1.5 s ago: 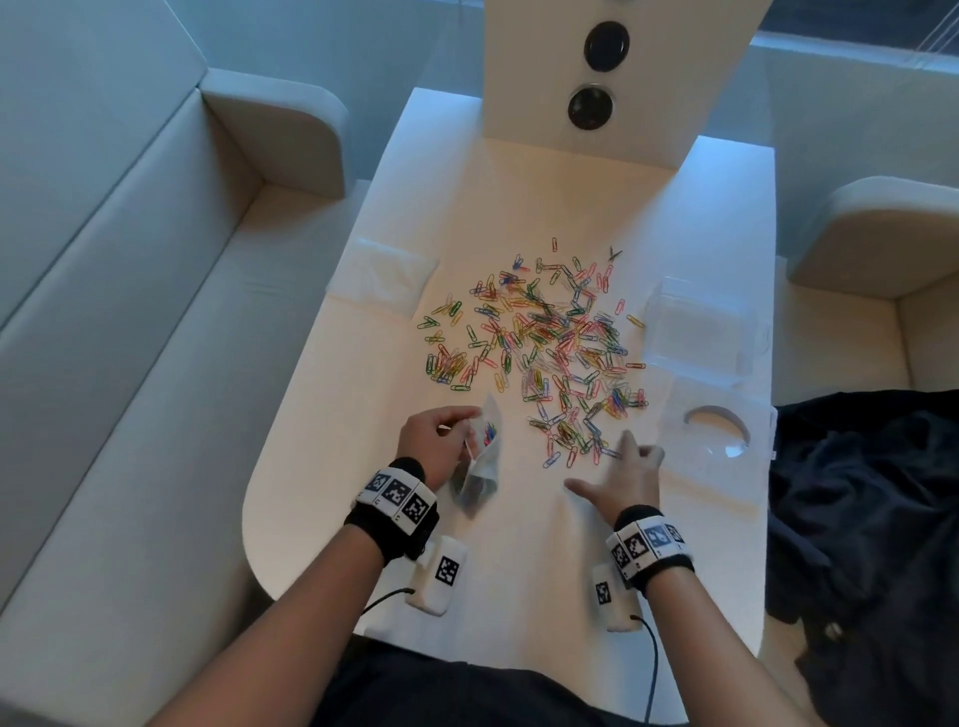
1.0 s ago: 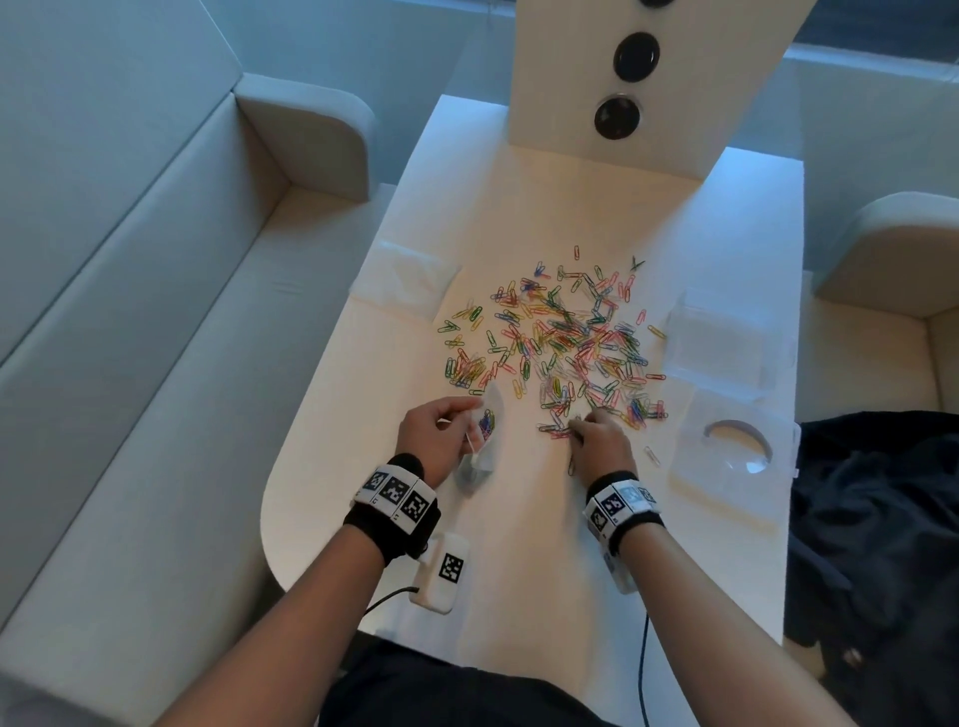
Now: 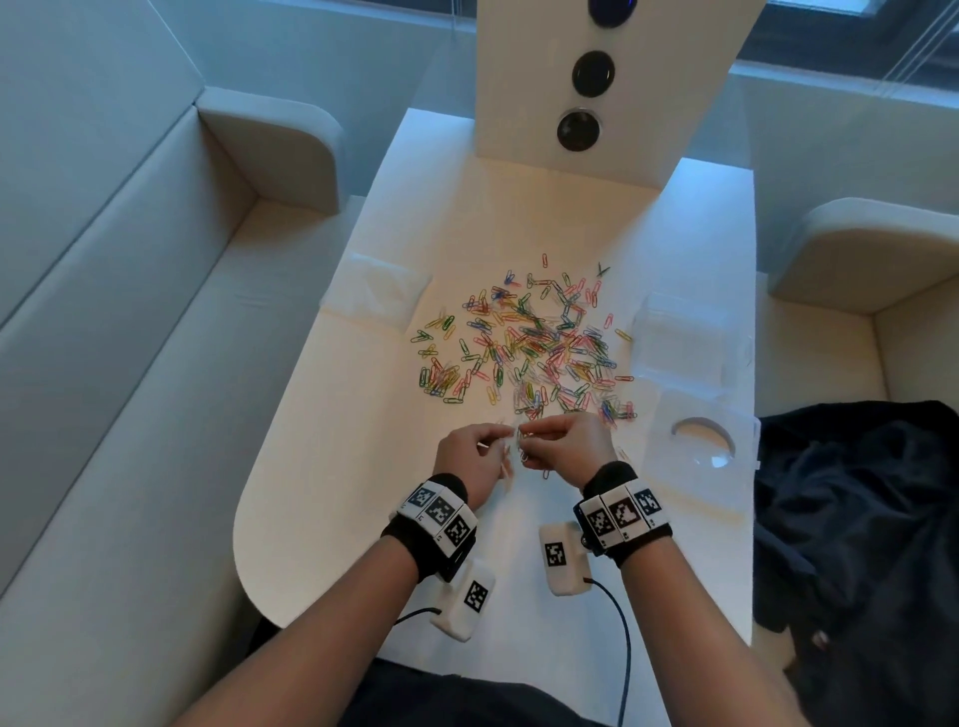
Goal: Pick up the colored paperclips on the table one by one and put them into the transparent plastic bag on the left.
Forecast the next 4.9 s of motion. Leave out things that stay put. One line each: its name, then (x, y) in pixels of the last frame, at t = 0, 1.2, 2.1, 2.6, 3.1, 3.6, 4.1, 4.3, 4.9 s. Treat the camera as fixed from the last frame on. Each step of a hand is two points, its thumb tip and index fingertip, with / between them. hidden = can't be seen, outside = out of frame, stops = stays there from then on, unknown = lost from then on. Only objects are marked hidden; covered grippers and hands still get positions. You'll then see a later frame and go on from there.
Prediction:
small transparent plastic bag: (509, 454) (456, 436) (514, 457) (509, 451) (504, 454) (491, 468) (498, 456) (493, 475) (493, 454)
left hand: (500, 441)/(517, 434) (447, 410)/(455, 410) (506, 440)/(509, 442) (494, 438)/(500, 440) (488, 442)/(495, 443) (473, 455)/(481, 458) (483, 445)/(490, 446) (486, 444)/(491, 441) (475, 437)/(482, 437)
right hand: (521, 443)/(523, 434) (568, 431)/(566, 430) (538, 451)/(518, 442) (584, 425)/(562, 407) (554, 487)/(571, 444) (533, 415)/(536, 403) (532, 423)/(525, 415) (495, 450)/(496, 445) (536, 449)/(541, 425)

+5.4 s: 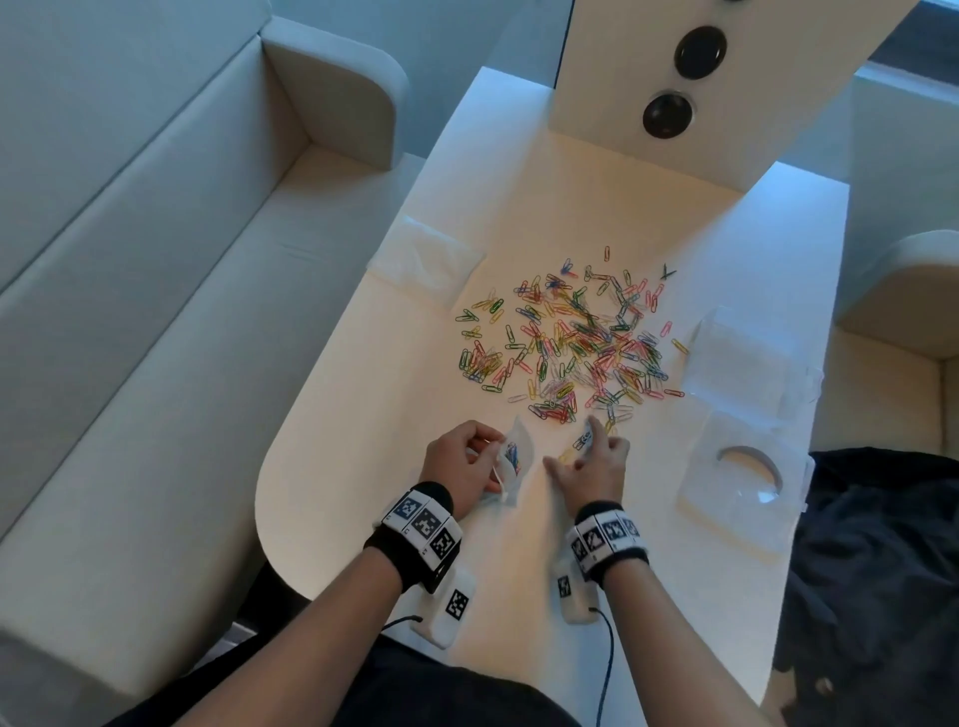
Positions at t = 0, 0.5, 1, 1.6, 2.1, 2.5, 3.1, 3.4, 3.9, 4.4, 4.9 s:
small transparent plastic bag: (512, 460) (508, 462) (517, 454) (515, 448) (496, 462) (498, 465) (515, 466) (514, 458) (470, 458) stops
small bunch of colored paperclips: hidden (564, 404) (547, 425) hidden hidden hidden hidden hidden hidden hidden hidden
left hand: (495, 444)/(500, 443) (490, 445)/(494, 446) (505, 436)/(511, 435) (497, 432)/(503, 432) (478, 440)/(484, 440) (482, 446)/(486, 446) (513, 437)/(517, 438) (501, 433)/(508, 432) (457, 430)/(464, 427) (455, 437)/(460, 435) (459, 442)/(464, 441)
right hand: (544, 459)/(589, 416) (559, 405)/(560, 398) (547, 440)/(539, 423) (556, 421)/(533, 420) (559, 424)/(533, 394) (562, 405)/(555, 407) (529, 438)/(524, 436) (540, 436)/(518, 424) (533, 460)/(589, 413) (547, 425)/(546, 423) (569, 399)/(567, 400)

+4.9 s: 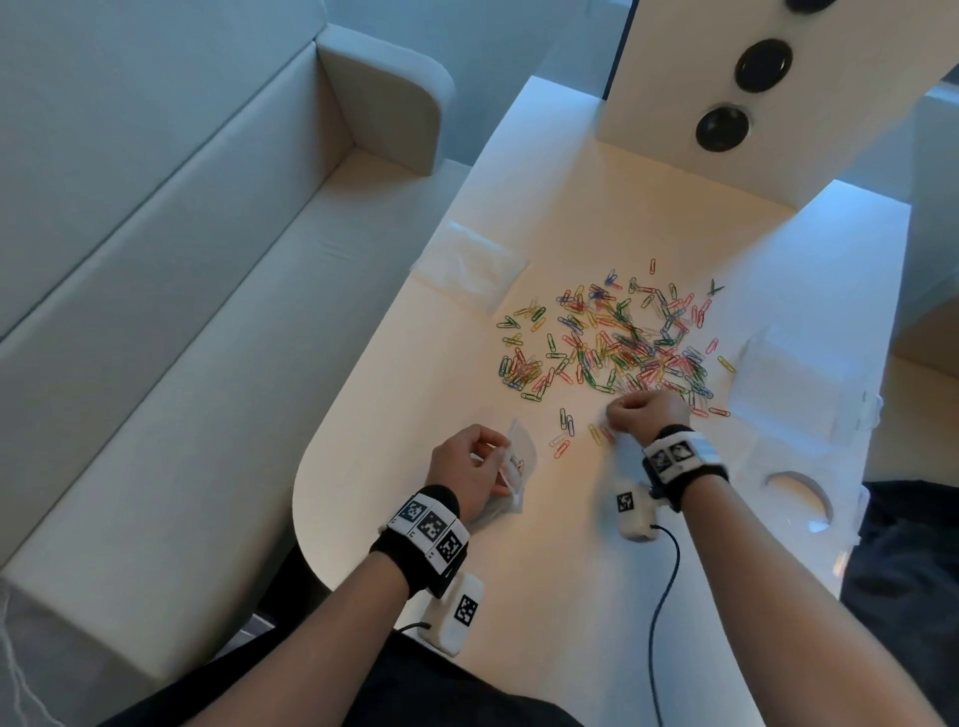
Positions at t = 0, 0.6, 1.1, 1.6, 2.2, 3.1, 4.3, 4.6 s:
small transparent plastic bag: (514, 468) (522, 468) (454, 425) (477, 426) (538, 462) (509, 432) (540, 462) (540, 464)
small bunch of colored paperclips: hidden hidden (511, 363) (561, 369) (550, 447) hidden hidden hidden
left hand: (501, 450)/(506, 449) (514, 436)/(522, 436) (440, 400)/(449, 396) (466, 412)/(472, 411) (530, 436)/(539, 437) (489, 405)/(501, 405) (538, 429)/(542, 431) (536, 431)/(542, 431)
right hand: (612, 413)/(609, 413) (542, 455)/(519, 446) (531, 390)/(497, 364) (560, 372)/(564, 361) (561, 448)/(552, 444) (615, 446)/(673, 414) (554, 438)/(555, 436) (564, 450)/(537, 445)

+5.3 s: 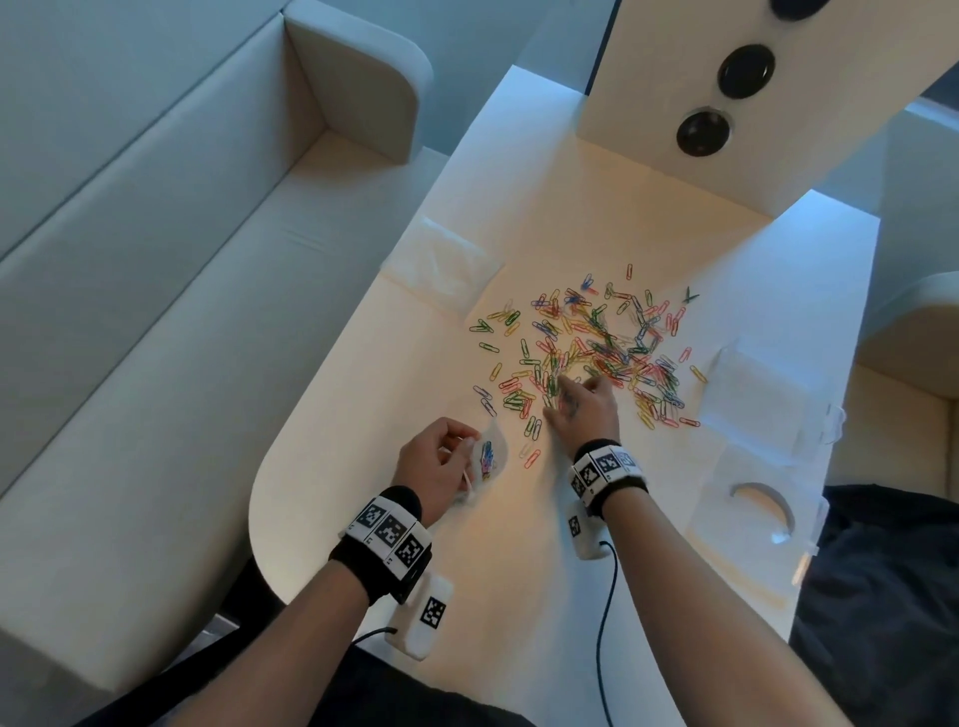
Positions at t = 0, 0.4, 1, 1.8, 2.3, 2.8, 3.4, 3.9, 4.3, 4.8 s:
small transparent plastic bag: (484, 459) (486, 457) (505, 474) (473, 464) (471, 457) (479, 453) (474, 461) (428, 442) (429, 450) (446, 466)
small bunch of colored paperclips: hidden hidden hidden hidden hidden hidden hidden hidden (528, 393) (544, 404)
left hand: (467, 437)/(472, 437) (471, 438)/(475, 439) (503, 443)/(507, 444) (453, 445)/(458, 447) (452, 438)/(456, 439) (467, 431)/(471, 433) (465, 424)/(470, 426) (410, 415)/(417, 414) (419, 421)/(424, 421) (432, 446)/(436, 447)
right hand: (546, 407)/(562, 378) (579, 403)/(572, 402) (526, 467)/(520, 454) (510, 426)/(547, 377) (515, 385)/(515, 385) (554, 401)/(546, 393) (487, 441)/(471, 434) (461, 377)/(469, 333) (515, 437)/(504, 396) (545, 410)/(538, 411)

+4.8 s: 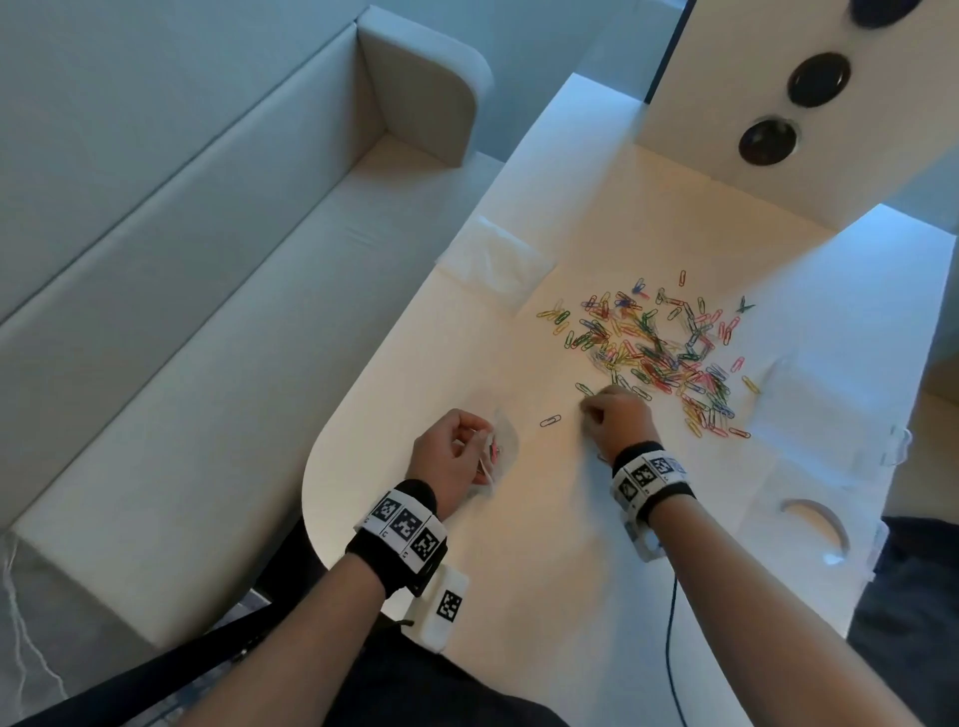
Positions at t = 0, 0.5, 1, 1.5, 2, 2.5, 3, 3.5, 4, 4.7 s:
small transparent plastic bag: (494, 453) (515, 461) (541, 468) (545, 459) (539, 457) (539, 450) (524, 451) (487, 387) (507, 408) (556, 436)
small bunch of colored paperclips: (589, 402) (570, 408) (550, 451) hidden hidden hidden hidden hidden hidden hidden
small bunch of colored paperclips: hidden hidden hidden hidden hidden hidden hidden hidden (578, 356) (585, 411)
left hand: (482, 432)/(486, 434) (513, 432)/(519, 431) (542, 437)/(547, 437) (534, 438)/(538, 439) (526, 437)/(530, 438) (523, 431)/(529, 432) (522, 412)/(528, 413) (475, 364)/(482, 363) (497, 389)/(502, 391) (549, 413)/(554, 416)
right hand: (590, 408)/(582, 409) (585, 415)/(578, 404) (571, 451)/(551, 436) (583, 459)/(644, 431) (590, 413)/(587, 413) (632, 398)/(634, 397) (544, 429)/(529, 429) (563, 345)/(533, 301) (591, 369)/(578, 356) (582, 421)/(578, 419)

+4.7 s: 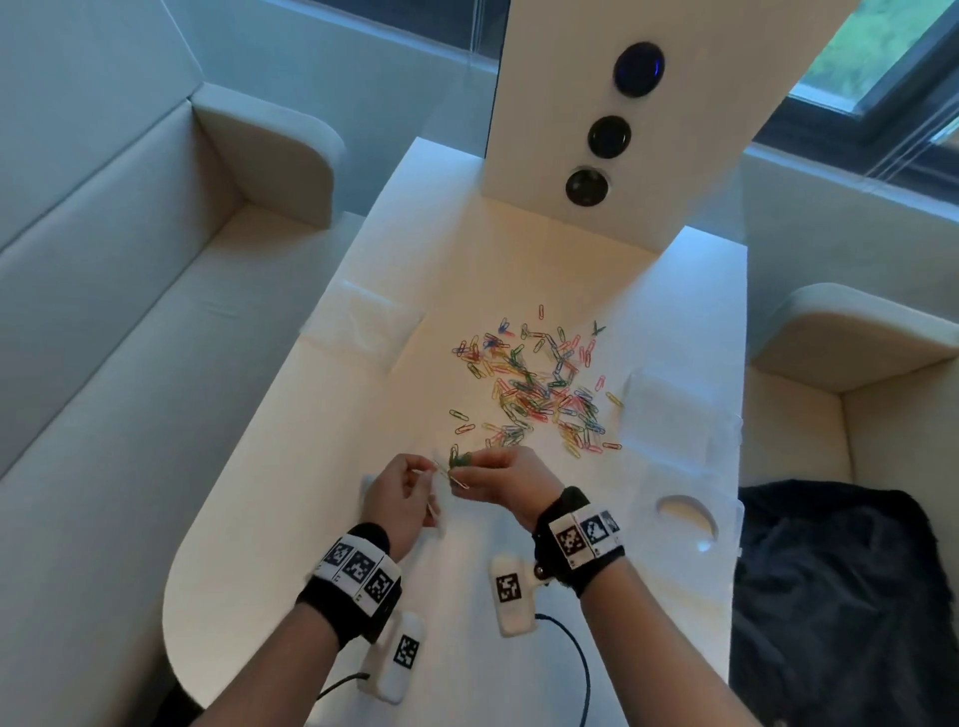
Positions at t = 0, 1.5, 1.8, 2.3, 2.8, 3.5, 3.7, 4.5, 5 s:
small transparent plastic bag: (436, 493) (396, 494) (411, 491) (464, 497) (467, 494) (401, 461) (383, 427) (450, 452) (452, 456)
small bunch of colored paperclips: hidden (518, 404) (531, 435) (481, 496) (471, 479) hidden hidden hidden hidden
small bunch of colored paperclips: hidden hidden hidden hidden hidden hidden (539, 360) (511, 411) (460, 441)
left hand: (426, 472)/(432, 472) (380, 475)/(387, 476) (398, 472)/(404, 472) (452, 469)/(457, 471) (458, 467)/(462, 468) (386, 430)/(390, 431) (366, 401)/(371, 400) (440, 433)/(446, 429) (445, 438)/(452, 429)
right hand: (455, 474)/(454, 472) (525, 426)/(516, 404) (533, 429)/(532, 422) (485, 483)/(478, 480) (477, 478)/(469, 484) (564, 331)/(580, 310) (547, 362)/(543, 352) (525, 410)/(514, 403) (479, 434)/(467, 418)

